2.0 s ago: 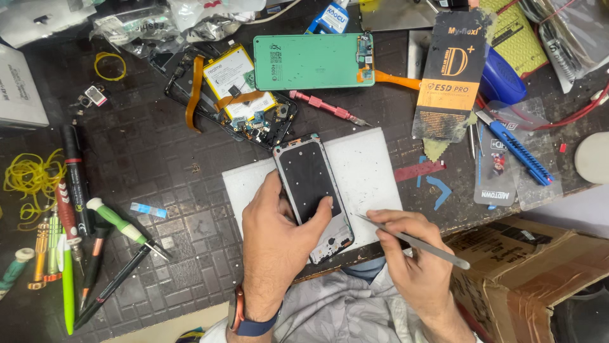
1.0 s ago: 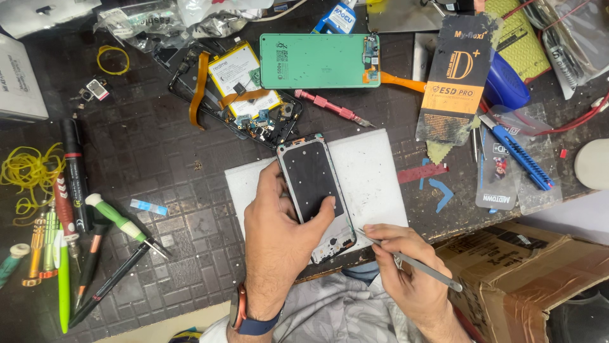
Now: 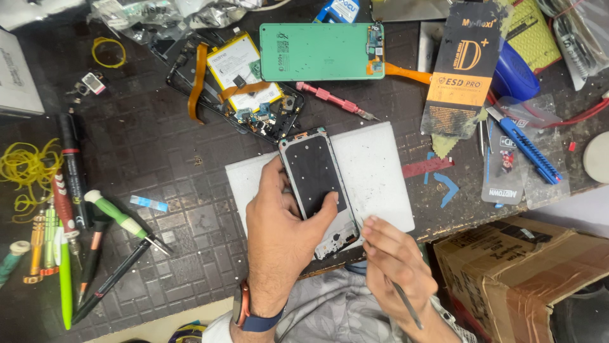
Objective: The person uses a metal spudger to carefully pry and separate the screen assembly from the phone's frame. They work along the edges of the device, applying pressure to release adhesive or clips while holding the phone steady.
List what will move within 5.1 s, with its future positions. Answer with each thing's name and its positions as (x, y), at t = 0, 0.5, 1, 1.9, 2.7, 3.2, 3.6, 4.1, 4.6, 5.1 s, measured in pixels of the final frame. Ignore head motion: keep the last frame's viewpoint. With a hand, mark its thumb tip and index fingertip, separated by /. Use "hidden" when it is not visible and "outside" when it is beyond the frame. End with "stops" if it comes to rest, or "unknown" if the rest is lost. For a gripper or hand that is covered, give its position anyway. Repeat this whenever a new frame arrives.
silver and black phone frame: (320, 194) (318, 192) (319, 191) (320, 193) (319, 197) (319, 195) (318, 195) (316, 195) (319, 213) (319, 213)
metal tweezer-like spudger: (394, 282) (394, 281) (388, 269) (390, 274) (393, 268) (390, 264) (381, 259) (378, 252) (376, 251) (378, 259)
left hand: (333, 194)/(295, 154) (332, 195)/(295, 155) (334, 192)/(296, 154) (333, 190)/(297, 151) (331, 195)/(295, 156) (330, 195)/(296, 156) (331, 196)/(295, 156) (327, 196)/(293, 152) (326, 211)/(298, 159) (326, 213)/(301, 164)
right hand: (367, 242)/(373, 248) (367, 240)/(374, 246) (365, 233)/(371, 242) (369, 236)/(373, 246) (362, 231)/(377, 240) (363, 229)/(377, 240) (359, 223)/(367, 232) (357, 220)/(363, 229) (354, 219)/(364, 231) (352, 221)/(365, 237)

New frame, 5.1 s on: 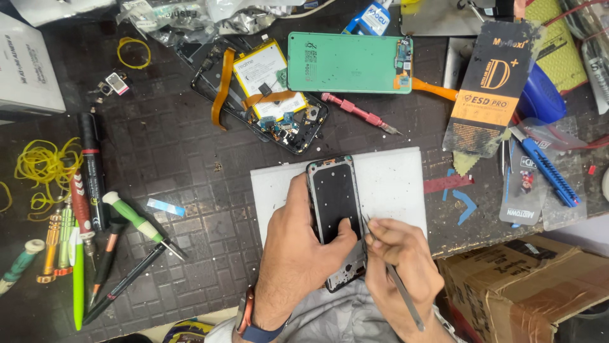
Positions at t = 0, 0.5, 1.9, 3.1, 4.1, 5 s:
metal tweezer-like spudger: (393, 272) (390, 262) (442, 280) hidden (407, 261) (397, 243)
left hand: (345, 223)/(322, 172) (346, 223)/(321, 174) (345, 221)/(319, 168) (341, 225)/(323, 189) (339, 214)/(319, 203) (339, 215)/(320, 205)
right hand: (369, 232)/(382, 249) (368, 227)/(379, 241) (401, 236)/(423, 239) outside/(589, 190) (376, 241)/(397, 239) (370, 221)/(378, 221)

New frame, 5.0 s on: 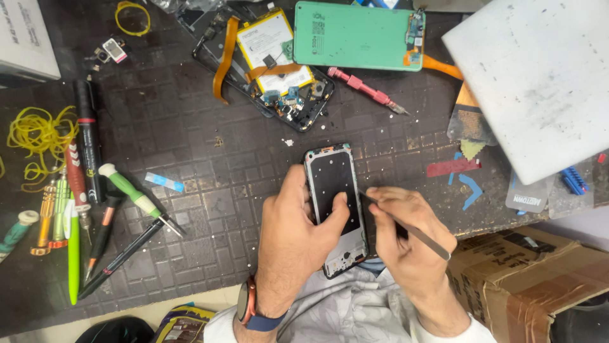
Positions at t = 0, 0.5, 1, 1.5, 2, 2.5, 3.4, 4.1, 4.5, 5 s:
silver and black phone frame: (337, 210) (336, 210) (336, 211) (337, 210) (337, 211) (339, 212) (339, 229) stops
metal tweezer-like spudger: (404, 224) (405, 236) (408, 237) (399, 230) (398, 232) (399, 217) (398, 233) (398, 225) (396, 228) (391, 227)
left hand: (344, 195)/(324, 184) (343, 194)/(322, 185) (344, 196)/(322, 187) (343, 196)/(323, 183) (343, 198)/(321, 182) (345, 198)/(320, 180) (348, 199)/(330, 170) stops
right hand: (376, 202)/(386, 201) (373, 209)/(386, 210) (374, 207)/(386, 207) (373, 201)/(388, 203) (371, 202)/(387, 203) (369, 191)/(382, 192) (370, 202)/(383, 206) (369, 199)/(385, 203) (367, 198)/(384, 202) (366, 194)/(381, 206)

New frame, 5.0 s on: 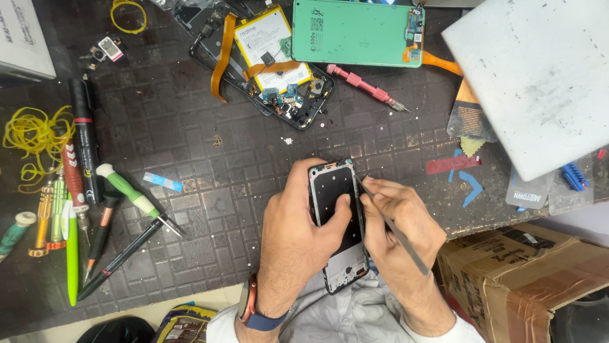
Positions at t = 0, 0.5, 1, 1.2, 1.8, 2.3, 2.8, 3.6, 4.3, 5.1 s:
metal tweezer-like spudger: (391, 224) (389, 223) (390, 223) (388, 220) (391, 218) (384, 176) (368, 178) (371, 170) (373, 163) (368, 171)
right hand: (366, 192)/(381, 203) (367, 193)/(380, 205) (365, 189)/(380, 203) (364, 186)/(380, 200) (365, 187)/(376, 194) (372, 178)/(379, 171) (366, 179)/(370, 173) (414, 170)/(403, 177) (364, 176)/(373, 171) (357, 175)/(372, 175)

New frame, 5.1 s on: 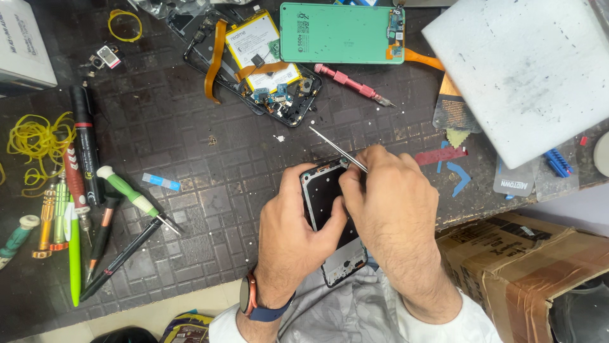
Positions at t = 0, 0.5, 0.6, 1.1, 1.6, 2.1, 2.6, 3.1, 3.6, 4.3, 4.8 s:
silver and black phone frame: (333, 222) (334, 222) (334, 222) (327, 211) (324, 204) (319, 238) (319, 234) (319, 233) stops
metal tweezer-like spudger: (360, 166) (366, 159) (364, 158) (420, 149) (476, 173) (459, 242) (434, 257) (412, 284) (410, 290) (402, 288) (400, 281)
left hand: (342, 198)/(315, 168) (343, 199)/(315, 168) (343, 198)/(315, 167) (333, 193)/(308, 169) (326, 204)/(317, 175) (354, 253)/(289, 217) (349, 247)/(289, 212) (348, 246)/(291, 211) (348, 243)/(289, 209) stops
right hand: (349, 170)/(364, 169) (355, 169)/(367, 166) (357, 170)/(366, 170) (412, 162)/(405, 171) (475, 176)/(457, 184) (419, 229)/(429, 222) (396, 241)/(411, 236) (381, 249)/(399, 254) (380, 257)/(391, 264) (377, 254)/(390, 266) (378, 247)/(391, 264)

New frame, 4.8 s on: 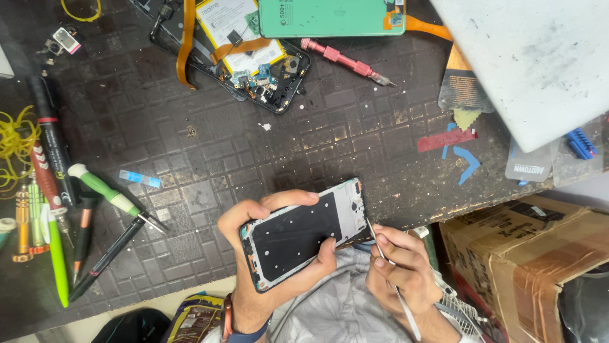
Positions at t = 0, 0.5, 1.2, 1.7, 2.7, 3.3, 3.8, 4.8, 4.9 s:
silver and black phone frame: (304, 234) (305, 234) (304, 296) (309, 316) (298, 281) (290, 260) stops
metal tweezer-like spudger: (393, 280) (394, 277) (367, 311) (371, 309) (384, 306) (404, 295) (404, 301) (405, 291) (414, 293)
left hand: (331, 240)/(269, 212) (331, 240)/(270, 212) (323, 301)/(270, 274) (327, 317)/(278, 293) (323, 288)/(258, 260) (319, 267)/(247, 236) stops
right hand: (370, 243)/(383, 262) (367, 239)/(381, 262) (358, 306)/(372, 318) (365, 319)/(359, 308) (366, 275)/(380, 293) (371, 254)/(392, 268) (371, 258)/(390, 271) (371, 243)/(389, 257) (377, 249)/(395, 256)

